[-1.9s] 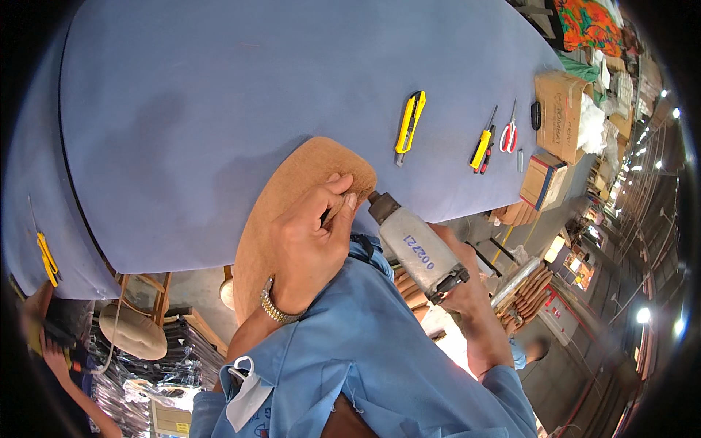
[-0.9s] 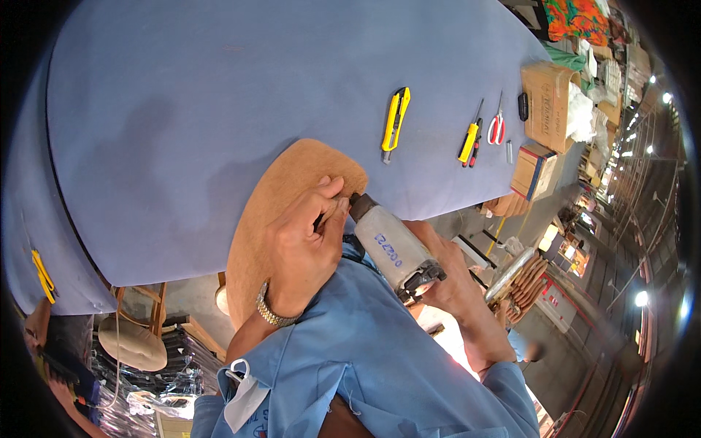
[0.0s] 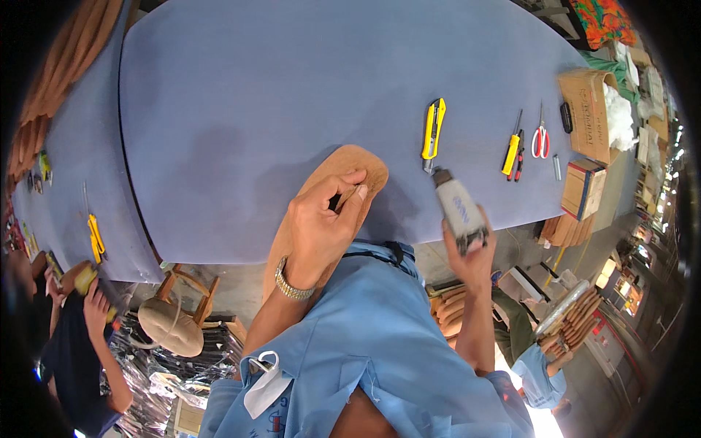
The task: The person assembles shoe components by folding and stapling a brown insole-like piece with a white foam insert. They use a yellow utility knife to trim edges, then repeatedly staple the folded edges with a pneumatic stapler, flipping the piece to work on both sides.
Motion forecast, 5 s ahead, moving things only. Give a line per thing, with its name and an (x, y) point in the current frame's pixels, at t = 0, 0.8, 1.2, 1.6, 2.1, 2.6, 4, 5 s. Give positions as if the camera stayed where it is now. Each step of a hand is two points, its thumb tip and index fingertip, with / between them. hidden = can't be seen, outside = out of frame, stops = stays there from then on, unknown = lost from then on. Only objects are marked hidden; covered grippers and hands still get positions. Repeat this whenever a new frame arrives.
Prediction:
brown fabric-covered padded panel: (301, 214) (300, 233) (289, 212) (245, 234) (270, 186) (286, 145) (275, 240) (281, 246)
silver pneumatic stapler: (460, 210) (461, 169) (465, 171) (462, 165) (462, 194) stops
left hand: (358, 187)/(354, 192) (322, 161)/(306, 138) (294, 123)/(272, 126) (120, 228)/(134, 199) (247, 267)/(256, 247) outside (218, 276)/(234, 259) (231, 297)/(224, 278)
right hand: (443, 235)/(458, 206) (444, 179)/(461, 156) (442, 172)/(459, 150) (448, 163)/(460, 145) (382, 166)/(378, 142) (375, 102)/(382, 87) (221, 272)/(224, 260) (233, 281)/(229, 269)

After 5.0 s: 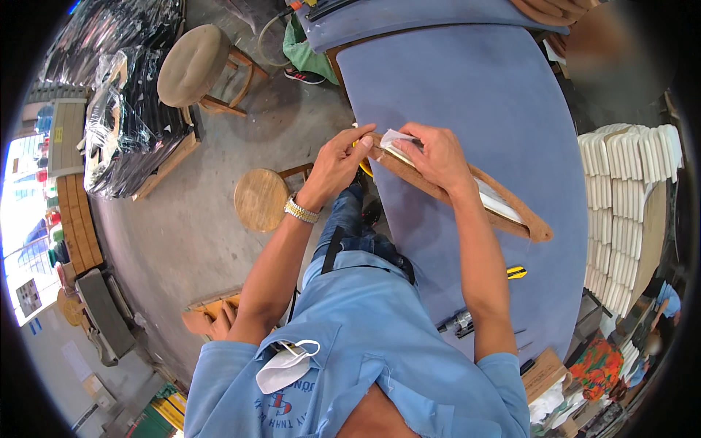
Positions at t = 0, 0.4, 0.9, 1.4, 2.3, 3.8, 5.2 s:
brown fabric-covered padded panel: (451, 191) (448, 185) (463, 182) (490, 218) (453, 187) (449, 195) (452, 199)
yellow-handled screwdriver: (502, 338) (502, 338) (502, 338) (494, 336) (432, 200) (402, 173) (433, 220)
left hand: (368, 140)/(372, 129) (370, 139)/(373, 125) (362, 142)/(372, 117) (415, 193)/(445, 168) (394, 186)/(408, 164) (393, 189)/(407, 168) (386, 195)/(402, 171)
right hand: (396, 142)/(401, 137) (393, 137)/(399, 133) (475, 244)/(481, 235) (485, 329)/(491, 336) (459, 221)/(458, 193) (438, 188)/(433, 165) (448, 241)/(447, 205)

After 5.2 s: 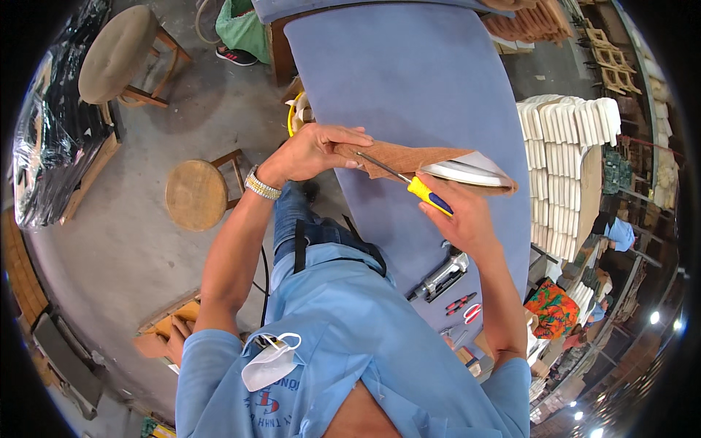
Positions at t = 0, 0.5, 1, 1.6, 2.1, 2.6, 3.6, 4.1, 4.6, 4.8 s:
yellow-handled screwdriver: (417, 187) (415, 179) (399, 193) (410, 185) (379, 202) (362, 208) (407, 196) (409, 188) (412, 186) (419, 177)
left hand: (354, 167)/(369, 141) (352, 160)/(367, 138) (349, 156)/(364, 134) (351, 158)/(364, 138) (350, 151)/(364, 131) (350, 151)/(365, 131) (352, 158)/(366, 136) (354, 158)/(367, 135) (355, 156)/(369, 132) (358, 153)/(371, 128)
right hand: (424, 207)/(422, 172) (419, 199)/(417, 168) (401, 208)/(404, 182) (412, 203)/(414, 176) (374, 216)/(380, 197) (371, 213)/(357, 208) (406, 211)/(413, 199) (409, 204)/(418, 185) (420, 189)/(413, 194) (422, 186)/(423, 183)

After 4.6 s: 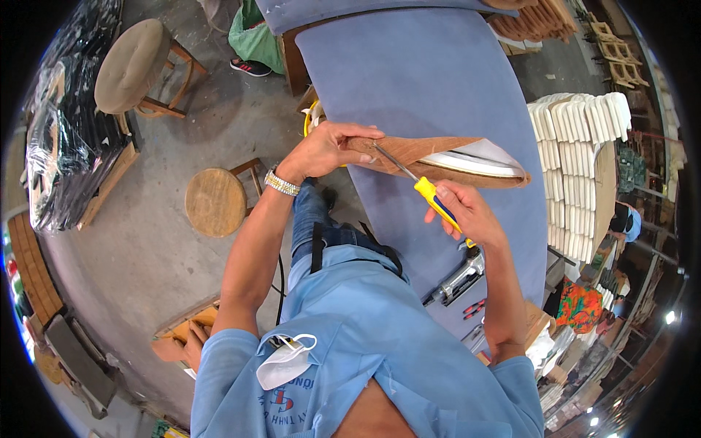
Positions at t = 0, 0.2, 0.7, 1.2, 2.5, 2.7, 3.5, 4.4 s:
yellow-handled screwdriver: (426, 188) (432, 180) (431, 197) (430, 186) (410, 180) (408, 185) (442, 215) (439, 223)
left hand: (370, 161)/(382, 138) (373, 158)/(384, 134) (369, 162)/(382, 138) (368, 161)/(383, 137) (369, 154)/(380, 130) (368, 154)/(381, 129) (384, 140)/(389, 114) (381, 163)/(385, 135)
right hand: (434, 191)/(427, 197) (435, 188)/(437, 186) (435, 202)/(426, 197) (434, 196)/(438, 177) (414, 193)/(416, 177) (412, 195)/(412, 180) (438, 220)/(445, 205) (386, 137)/(390, 136)

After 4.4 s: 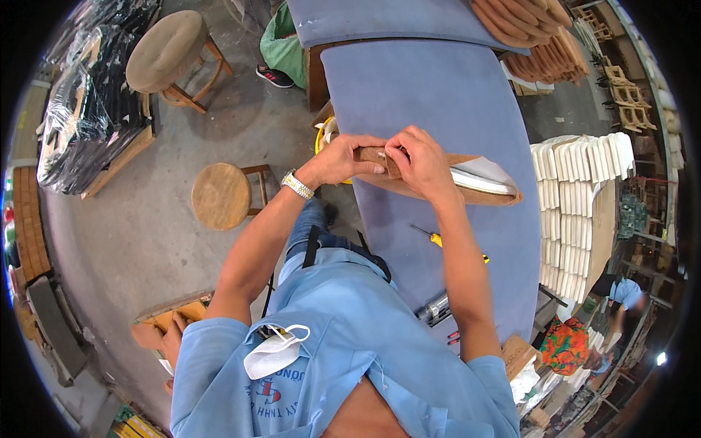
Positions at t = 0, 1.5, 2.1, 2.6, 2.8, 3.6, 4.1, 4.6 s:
brown fabric-covered padded panel: (440, 178) (445, 180) (436, 174) (431, 162) (416, 167) (409, 173) stops
left hand: (383, 172)/(390, 149) (381, 179)/(388, 152) (376, 173)/(386, 143) (380, 153)/(379, 135) (360, 143)/(360, 147) (348, 164)/(348, 163) (354, 165)/(346, 169) (345, 165)/(342, 158)
right hand: (390, 148)/(393, 148) (390, 154)/(392, 151) (349, 206)/(342, 194) (402, 157)/(404, 144) (403, 150)/(410, 133) (412, 139)/(424, 125) (379, 154)/(393, 133) (371, 158)/(390, 138)

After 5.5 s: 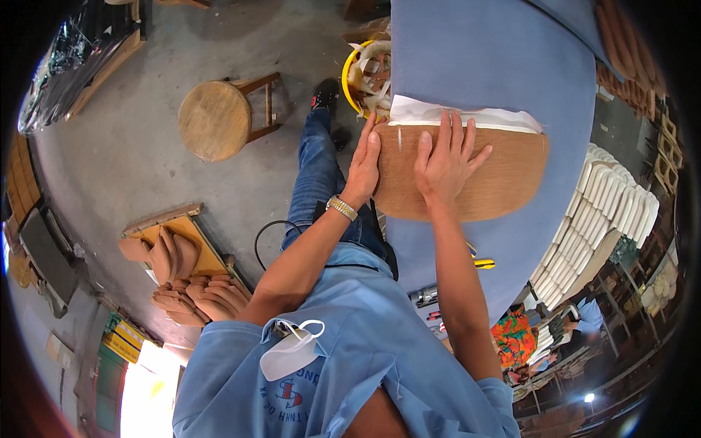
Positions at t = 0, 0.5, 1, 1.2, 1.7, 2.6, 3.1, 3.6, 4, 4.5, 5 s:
brown fabric-covered padded panel: (458, 166) (534, 190) (557, 193) (586, 268) (422, 228) (449, 250) (462, 249) (469, 249) (465, 242) (462, 240) (464, 259)
left hand: (374, 131)/(376, 112) (510, 118)/(503, 127) (573, 112)/(573, 93) (647, 233)/(657, 207) (481, 232)/(483, 215) (474, 252)/(499, 245) (473, 263)/(492, 253) (476, 263)/(495, 248) (473, 266)/(490, 255) (468, 265)/(490, 255) (473, 255)/(507, 251)
right hand: (423, 135)/(446, 115) (528, 215)/(571, 197) (535, 210)/(572, 189) (581, 266)/(603, 267) (455, 252)/(458, 237) (466, 260)/(474, 249) (477, 268)/(494, 248) (476, 267)/(495, 254) (471, 265)/(494, 243) (467, 265)/(487, 244) (471, 263)/(505, 257)

